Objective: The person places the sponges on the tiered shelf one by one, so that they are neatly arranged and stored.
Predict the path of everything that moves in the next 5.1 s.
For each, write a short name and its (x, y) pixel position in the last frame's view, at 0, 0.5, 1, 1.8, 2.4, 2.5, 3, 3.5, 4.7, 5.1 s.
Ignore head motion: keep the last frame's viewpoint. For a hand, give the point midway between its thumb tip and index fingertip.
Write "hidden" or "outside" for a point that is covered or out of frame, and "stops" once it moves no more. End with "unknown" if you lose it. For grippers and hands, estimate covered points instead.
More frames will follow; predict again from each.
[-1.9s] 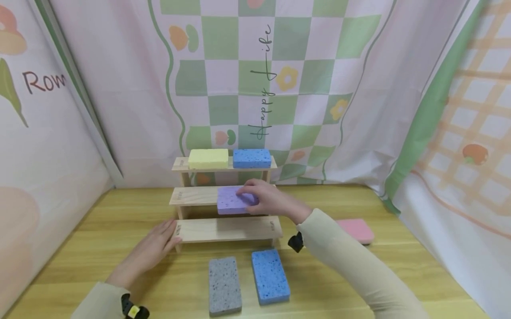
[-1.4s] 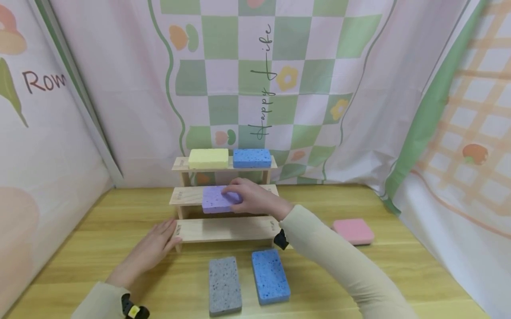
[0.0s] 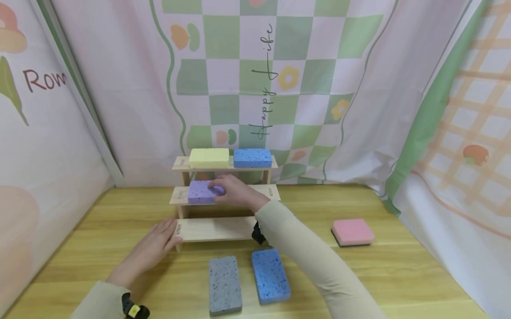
right hand: (221, 194) (221, 193) (220, 192) (221, 192) (231, 193) (234, 193) (251, 194) (276, 196) (344, 210) (359, 220)

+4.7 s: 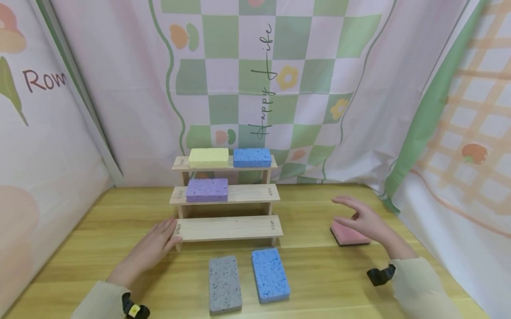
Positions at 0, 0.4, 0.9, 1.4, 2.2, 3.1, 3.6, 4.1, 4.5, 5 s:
pink scouring sponge: (350, 233) (350, 233) (350, 233) (351, 232) (350, 231) (341, 222) (329, 211) (312, 197) (293, 189) (271, 186)
right hand: (344, 210) (359, 219) (363, 228) (361, 233) (360, 232) (353, 222) (341, 212) (325, 198) (304, 191) (283, 188)

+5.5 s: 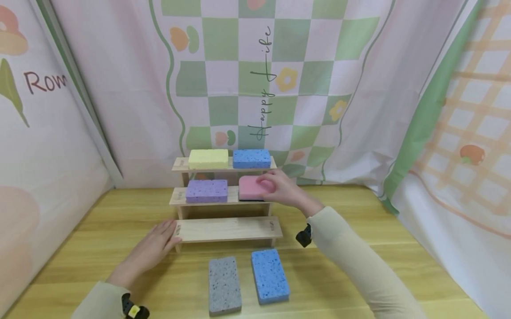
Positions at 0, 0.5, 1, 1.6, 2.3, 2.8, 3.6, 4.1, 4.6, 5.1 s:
right hand: (269, 189) (263, 190) (263, 191) (264, 191) (277, 193) (276, 221) (279, 266) (282, 275) stops

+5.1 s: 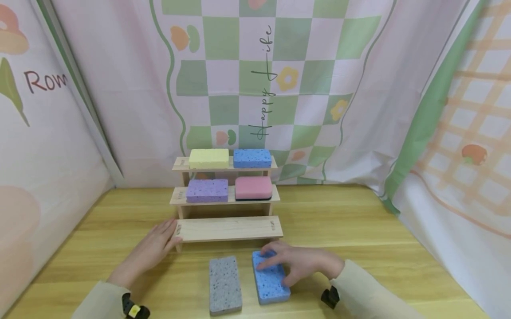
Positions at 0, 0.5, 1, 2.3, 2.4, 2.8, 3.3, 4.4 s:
blue speckled sponge: (271, 276) (271, 278) (272, 277) (271, 285) (271, 285) (273, 284) (267, 266) (221, 231)
right hand: (280, 276) (279, 276) (279, 278) (284, 280) (284, 280) (286, 276) (280, 260) (233, 230)

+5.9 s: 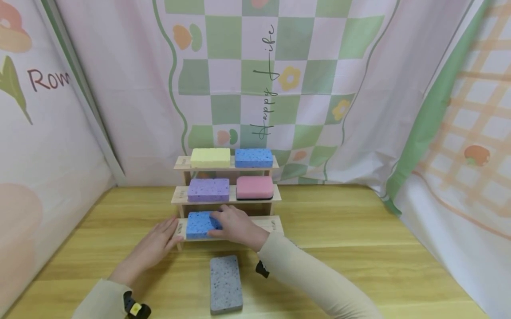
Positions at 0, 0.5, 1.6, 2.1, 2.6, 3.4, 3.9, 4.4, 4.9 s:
gray speckled sponge: (226, 284) (226, 284) (226, 284) (226, 284) (226, 284) (226, 286) (225, 287) (219, 295) (219, 297)
right hand: (219, 226) (218, 226) (222, 233) (230, 259) (238, 280) (237, 285) (234, 287) stops

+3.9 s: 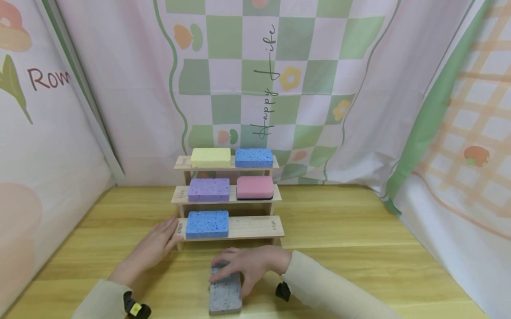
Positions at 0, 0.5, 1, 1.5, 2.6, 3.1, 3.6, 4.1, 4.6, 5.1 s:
gray speckled sponge: (225, 287) (219, 295) (219, 297) (223, 292) (248, 230) (256, 222) stops
right hand: (234, 287) (234, 288) (235, 290) (238, 285) (263, 230) (270, 223) stops

